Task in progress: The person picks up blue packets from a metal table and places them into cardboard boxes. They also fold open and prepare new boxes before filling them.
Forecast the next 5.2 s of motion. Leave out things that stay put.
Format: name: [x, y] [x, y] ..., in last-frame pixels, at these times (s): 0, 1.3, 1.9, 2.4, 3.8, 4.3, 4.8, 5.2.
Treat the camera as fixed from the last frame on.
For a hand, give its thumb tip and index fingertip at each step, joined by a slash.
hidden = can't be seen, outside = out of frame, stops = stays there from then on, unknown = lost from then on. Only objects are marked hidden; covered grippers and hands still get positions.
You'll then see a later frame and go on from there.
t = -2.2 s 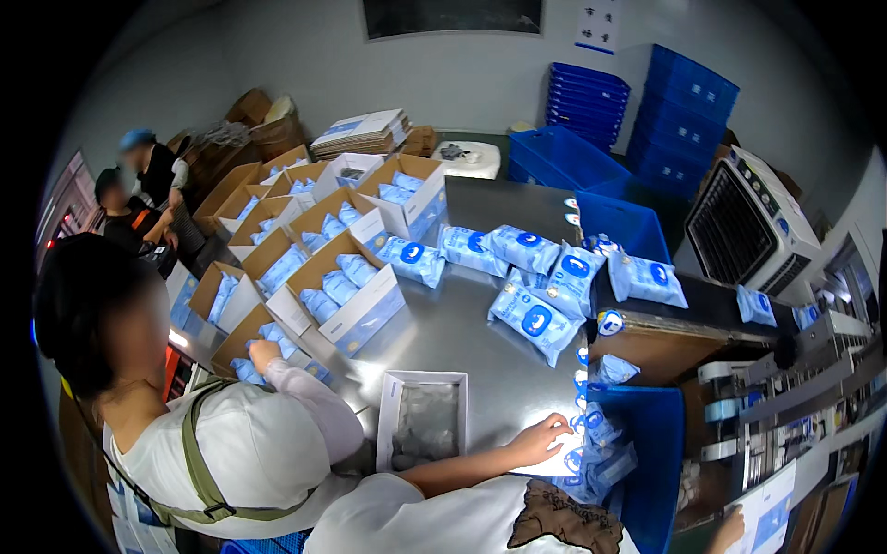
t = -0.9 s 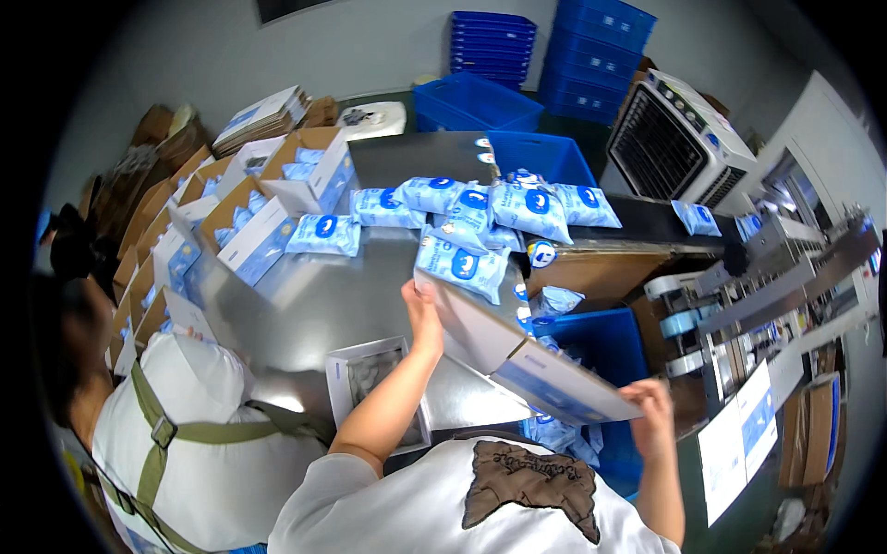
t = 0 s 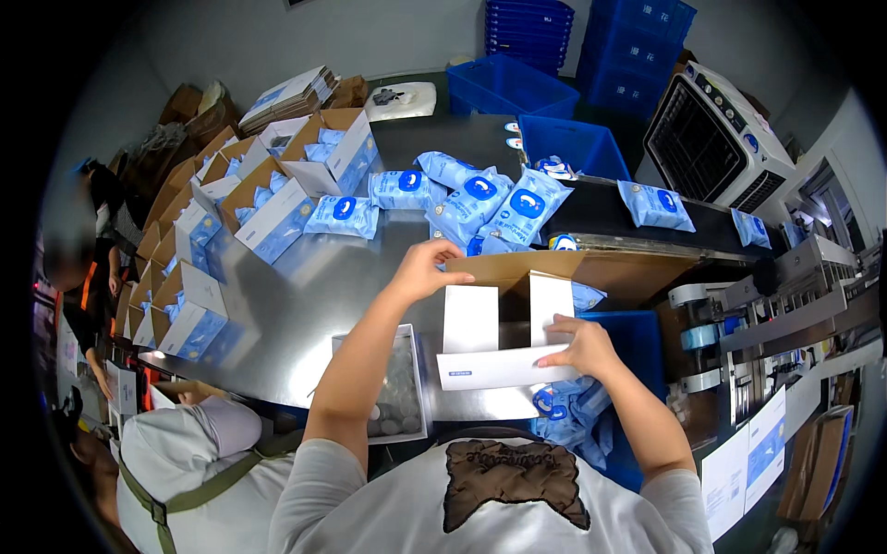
white and blue cardboard box: [509, 325] [506, 377] [494, 370] [509, 354] stops
blue wipes packet: hidden [505, 290] [492, 296] [525, 405] [507, 403] stops
blue wipes packet: [527, 208] [527, 208] [527, 208] [527, 208] [463, 204] [481, 356] [525, 374] [501, 367]
blue wipes packet: [750, 229] [750, 229] [750, 229] [750, 229] [615, 223] [575, 289] [512, 327] [505, 325]
left hand: [472, 279]/[456, 264] [457, 316]/[442, 292] [470, 340]/[455, 340] [473, 319]/[467, 315] [492, 235]/[481, 214] [487, 376]/[483, 337] [519, 393]/[521, 357] [426, 365]/[428, 357]
right hand: [539, 366]/[554, 311] [542, 451]/[521, 447] [513, 319]/[485, 272] [562, 410]/[504, 389] [597, 255]/[614, 232] [555, 338]/[562, 301] [530, 350]/[512, 308] [544, 350]/[527, 333]

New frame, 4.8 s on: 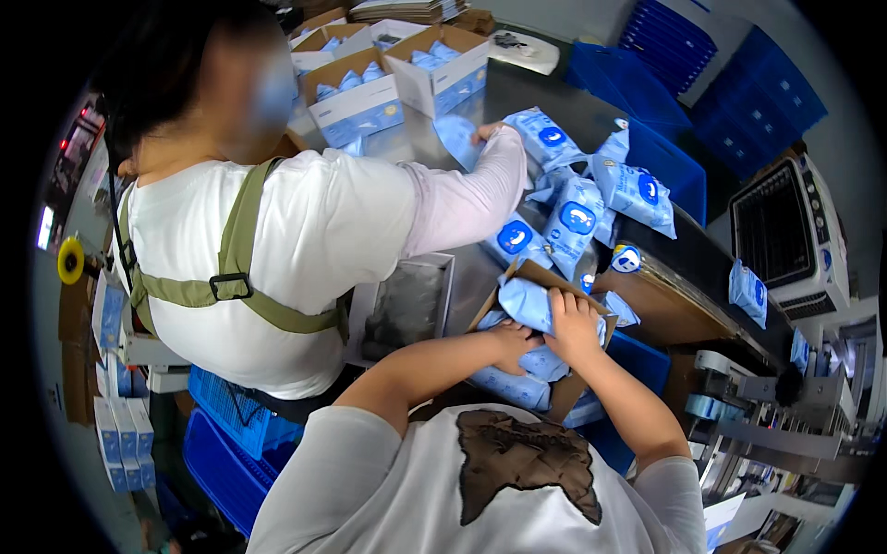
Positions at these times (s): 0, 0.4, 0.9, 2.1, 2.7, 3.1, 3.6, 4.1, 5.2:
white and blue cardboard box: [541, 343] [531, 338] [523, 334] [523, 338] [535, 287] [406, 187] [334, 141] stops
white and blue cardboard box: [723, 521] [723, 521] [723, 521] [723, 521] [723, 521] [723, 521] [723, 521] outside [571, 335]
blue wipes packet: [534, 357] [519, 340] [519, 340] [519, 340] [519, 340] [519, 340] hidden hidden hidden
left hand: [520, 372]/[538, 339] [449, 305]/[455, 299] [416, 275]/[420, 265] [421, 303]/[408, 286] [429, 370]/[433, 337] [419, 376]/[423, 353] [372, 293]/[373, 279] [459, 306]/[466, 279] [492, 248]/[482, 216]
right hand: [552, 337]/[555, 289] [562, 343]/[555, 319] [564, 363]/[591, 330] [573, 360]/[596, 337] [584, 323]/[590, 303] [447, 205]/[454, 202] [565, 286]/[574, 260] [625, 548]/[648, 543] [643, 413]/[636, 409]

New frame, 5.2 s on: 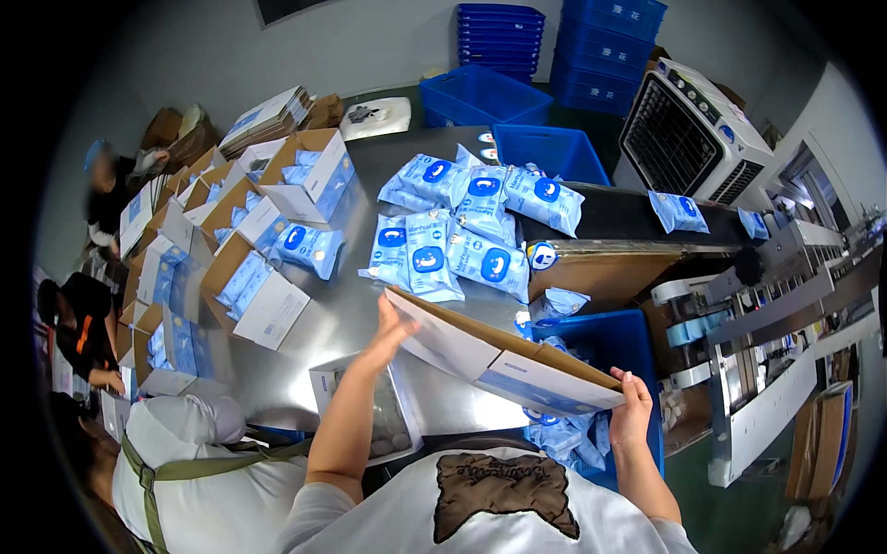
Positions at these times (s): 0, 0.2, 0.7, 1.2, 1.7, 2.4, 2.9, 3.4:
white and blue cardboard box: [502, 360] [492, 357] [488, 355] [465, 360] [469, 321] [460, 349] [457, 341] [465, 327]
blue wipes packet: [542, 199] [542, 199] [542, 199] [542, 199] [542, 199] [502, 245] [456, 360] [443, 331]
left hand: [419, 316]/[402, 291] [426, 321]/[392, 298] [460, 350]/[432, 314] [468, 414]/[433, 350] [361, 350]/[392, 347] [431, 321]/[418, 323] stops
right hand: [630, 376]/[622, 377] [619, 373]/[610, 373] [540, 397]/[542, 333] [543, 364]/[527, 371] [512, 396]/[506, 385] [505, 254]/[515, 260] [507, 404]/[491, 361] [504, 401]/[487, 353]

